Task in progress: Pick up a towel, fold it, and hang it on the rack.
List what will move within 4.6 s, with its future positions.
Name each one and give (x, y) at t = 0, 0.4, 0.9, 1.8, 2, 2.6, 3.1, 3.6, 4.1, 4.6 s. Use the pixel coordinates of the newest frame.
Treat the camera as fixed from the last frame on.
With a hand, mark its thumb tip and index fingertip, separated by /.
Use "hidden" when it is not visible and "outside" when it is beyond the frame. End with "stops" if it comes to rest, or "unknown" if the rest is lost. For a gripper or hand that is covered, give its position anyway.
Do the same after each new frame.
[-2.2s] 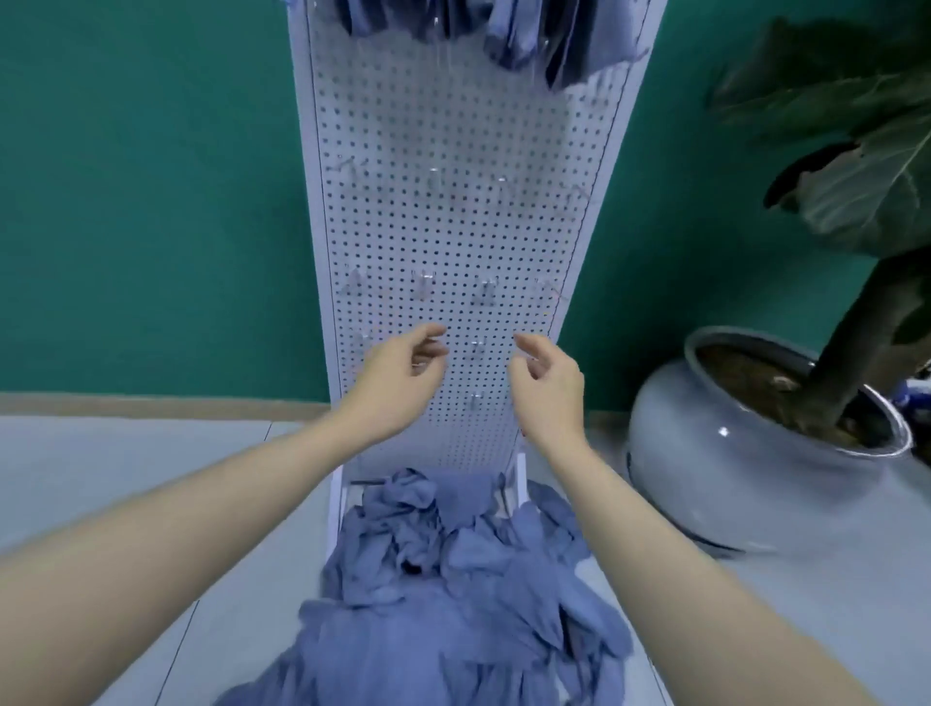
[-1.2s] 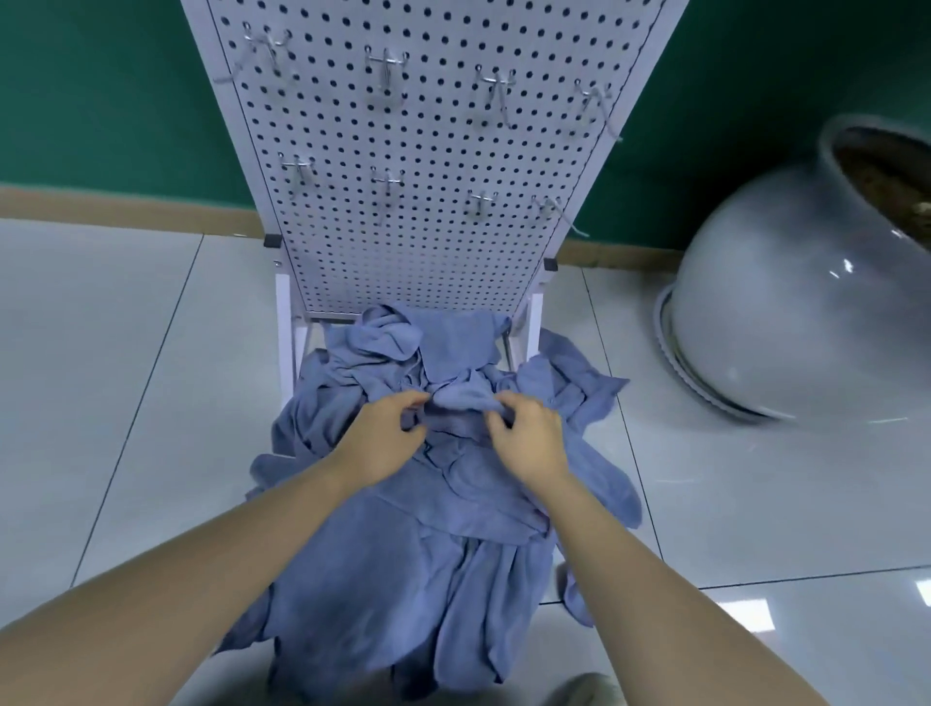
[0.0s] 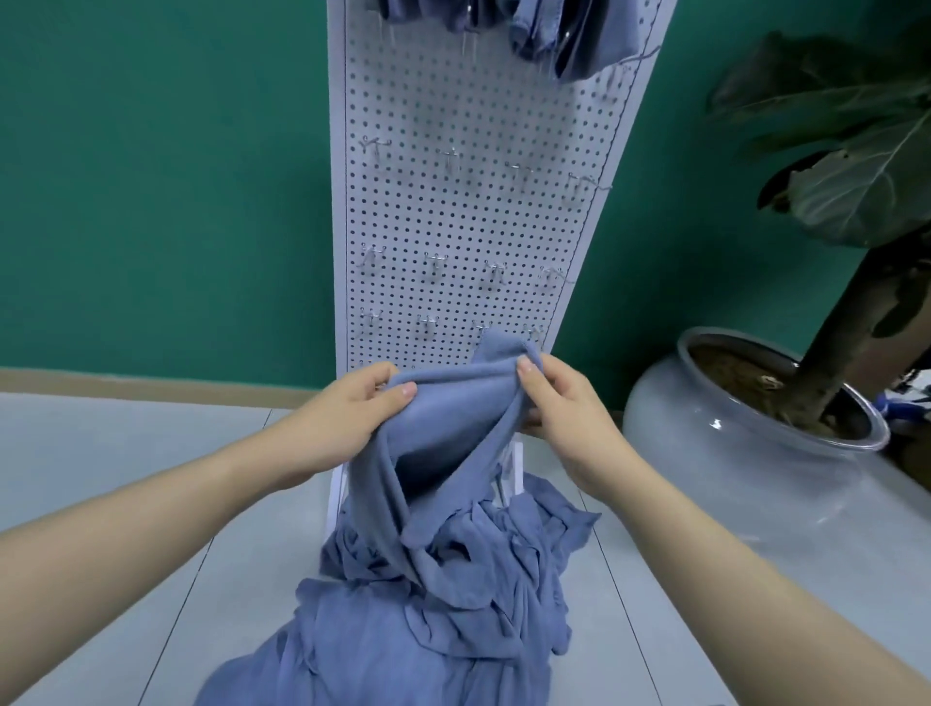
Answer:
blue towel: (436, 451) (473, 498) (446, 526) (433, 515) (411, 511) (416, 505) (421, 509) (441, 461) (468, 457) (473, 451)
left hand: (422, 379)/(392, 412) (445, 501)/(406, 513) (427, 550)/(390, 529) (416, 539)/(411, 534) (422, 498)/(435, 491) (435, 452)/(449, 446) (441, 442)/(457, 441) (383, 406)/(388, 399) (364, 384)/(368, 385) (369, 398)/(348, 411)
right hand: (513, 351)/(496, 378) (532, 359)/(508, 373) (474, 540)/(468, 465) (526, 472)/(525, 475) (518, 485)/(517, 474) (457, 458)/(454, 506) (468, 442)/(478, 477) (555, 392)/(539, 419) (591, 369)/(572, 391) (594, 359)/(581, 384)

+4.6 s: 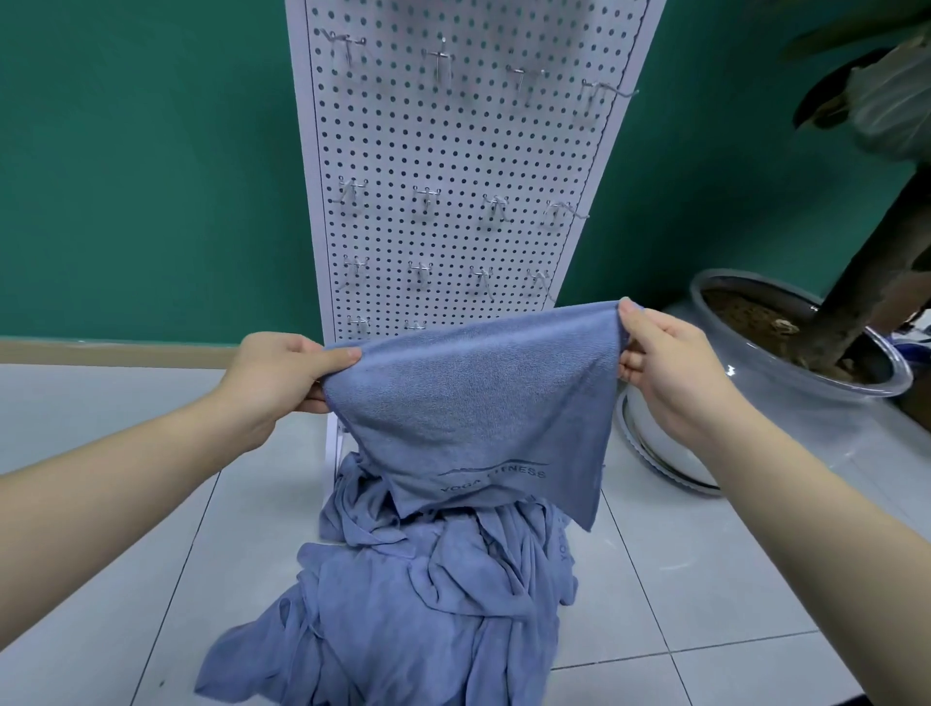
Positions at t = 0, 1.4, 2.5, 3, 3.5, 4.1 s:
blue towel: (480, 410) (458, 391) (451, 449) (443, 418) (433, 499) (434, 501)
left hand: (357, 354)/(335, 370) (329, 303)/(349, 296) (329, 363)/(328, 363) (359, 313)/(349, 326) (448, 383)/(454, 382) (462, 396)/(484, 388)
right hand: (618, 301)/(603, 330) (600, 334)/(585, 331) (577, 383)/(578, 385) (548, 350)/(538, 359) (472, 388)/(454, 402) (490, 388)/(460, 391)

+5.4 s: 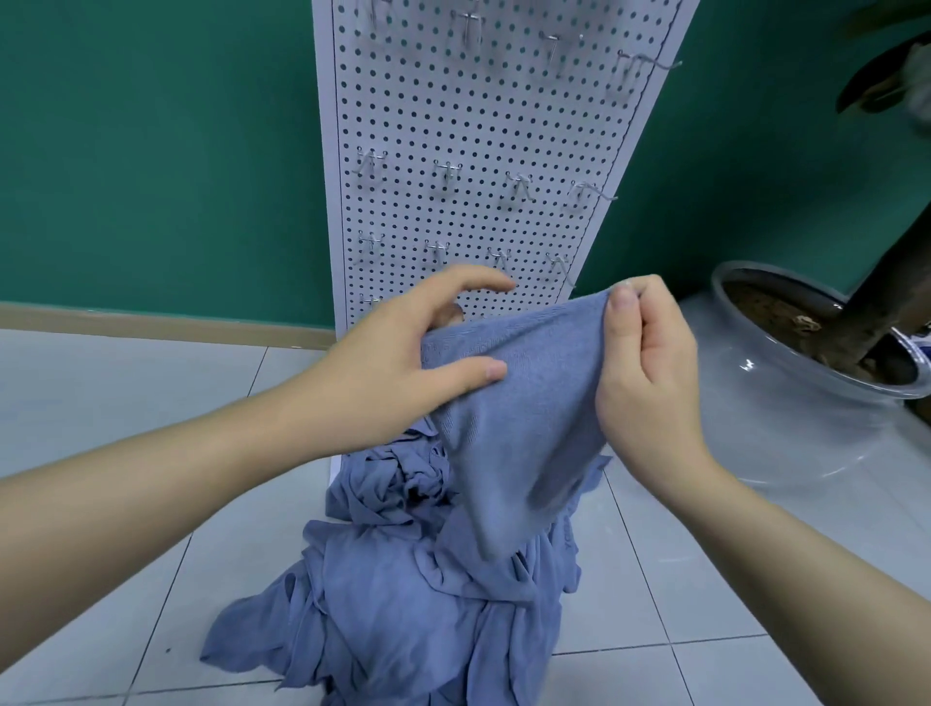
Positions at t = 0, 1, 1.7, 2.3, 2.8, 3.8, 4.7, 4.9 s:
blue towel: (521, 408) (550, 428) (499, 412) (471, 424) (458, 457) (483, 417) (484, 369) (478, 389)
left hand: (507, 367)/(520, 302) (498, 412)/(488, 417) (459, 342)/(439, 284) (443, 352)/(454, 347) (466, 371)/(428, 351) (476, 387)/(523, 365) (520, 403)/(515, 373) (512, 395)/(504, 381)
right hand: (620, 289)/(608, 329) (572, 289)/(589, 351) (545, 357)/(526, 345) (525, 363)/(505, 368) (495, 355)/(502, 398) (519, 348)/(482, 361) (537, 264)/(492, 263) (508, 303)/(491, 285)

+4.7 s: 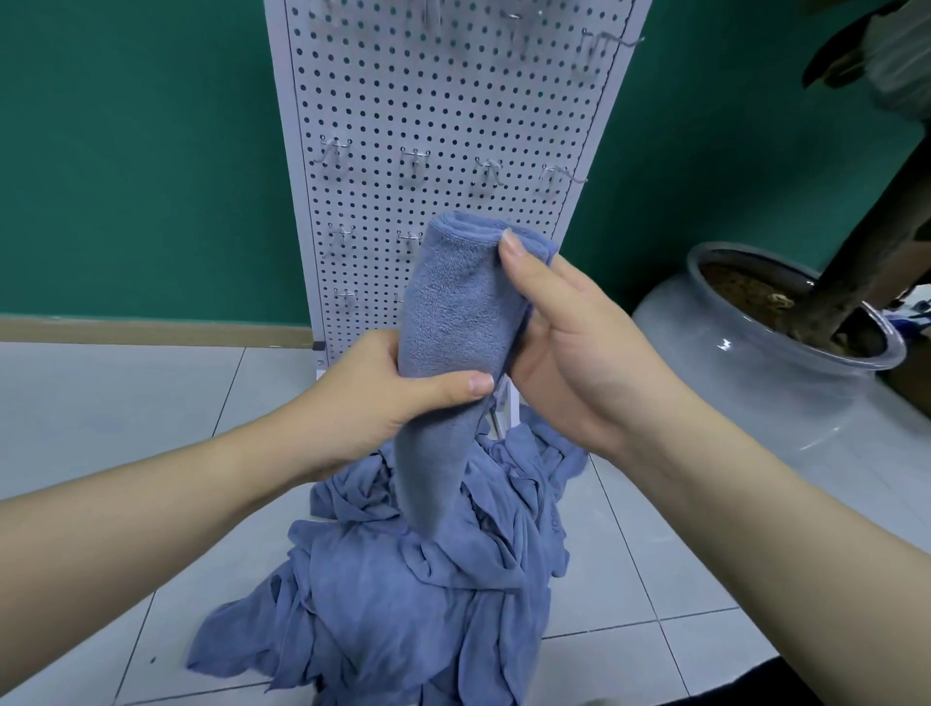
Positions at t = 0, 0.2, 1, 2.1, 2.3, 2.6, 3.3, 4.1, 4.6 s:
blue towel: (451, 357) (445, 377) (495, 368) (425, 409) (423, 402) (461, 367) (607, 100) outside outside
left hand: (489, 389)/(485, 359) (480, 382)/(474, 368) (488, 431)/(497, 398) (456, 370)/(458, 332) (447, 357)/(454, 327) (446, 316)/(434, 268) (641, 8)/outside outside outside
right hand: (499, 247)/(455, 248) (470, 287)/(454, 271) (613, 227)/(593, 237) (468, 379)/(472, 293) (492, 359)/(473, 295) (512, 334)/(495, 283) (635, 2)/outside outside outside

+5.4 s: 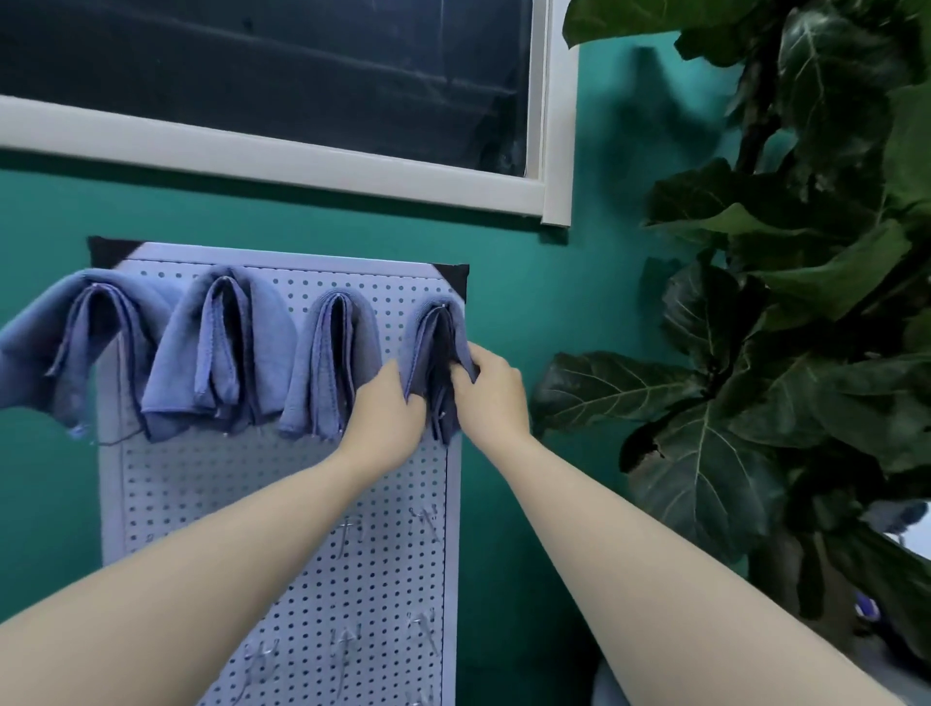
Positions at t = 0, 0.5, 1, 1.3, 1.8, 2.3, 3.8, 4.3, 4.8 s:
blue towel: (436, 357) (451, 400) (451, 400) (451, 400) (451, 400) (451, 400) (451, 400) hidden hidden
left hand: (406, 393)/(414, 393) (380, 577)/(361, 496) outside outside outside outside outside outside outside
right hand: (463, 368)/(453, 383) (478, 544)/(477, 522) outside outside outside outside outside outside outside

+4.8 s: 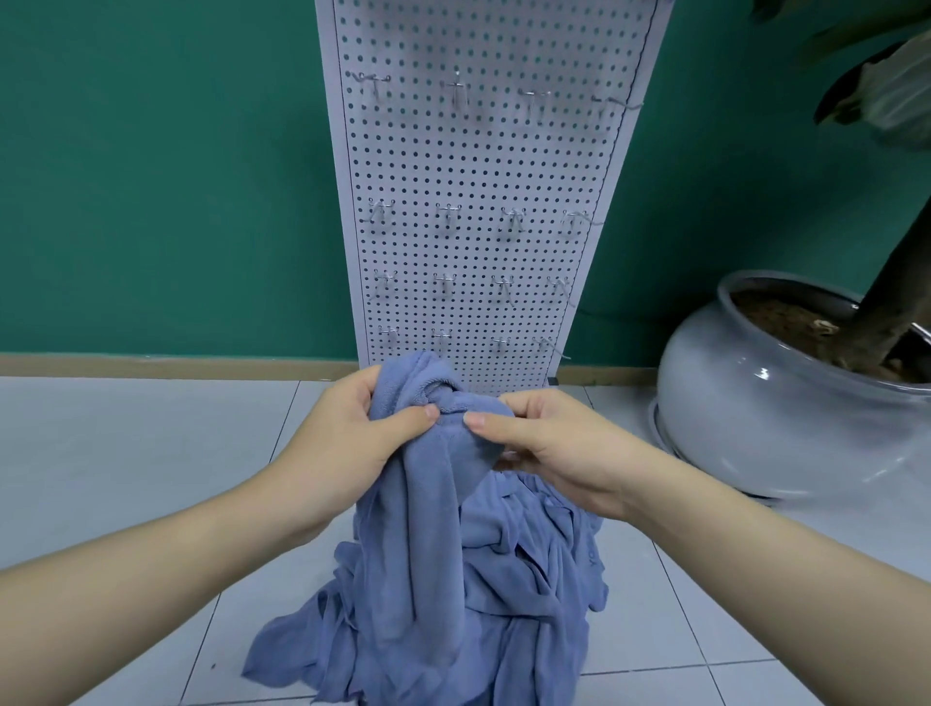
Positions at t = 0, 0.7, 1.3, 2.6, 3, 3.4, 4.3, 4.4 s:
blue towel: (422, 495) (445, 479) (443, 495) (484, 459) (486, 438) (479, 433) (464, 406) (462, 400)
left hand: (431, 408)/(440, 390) (464, 406)/(464, 391) (451, 409)/(452, 394) (399, 389)/(400, 405) (349, 352)/(379, 372) (339, 332)/(376, 348) (335, 333)/(352, 330) (327, 323)/(339, 321)
right hand: (468, 420)/(460, 437) (491, 418)/(460, 387) (478, 391)/(515, 447) (632, 314)/(602, 331) (626, 331)/(599, 346) (624, 320)/(605, 344) (627, 306)/(605, 318) (624, 314)/(603, 314)

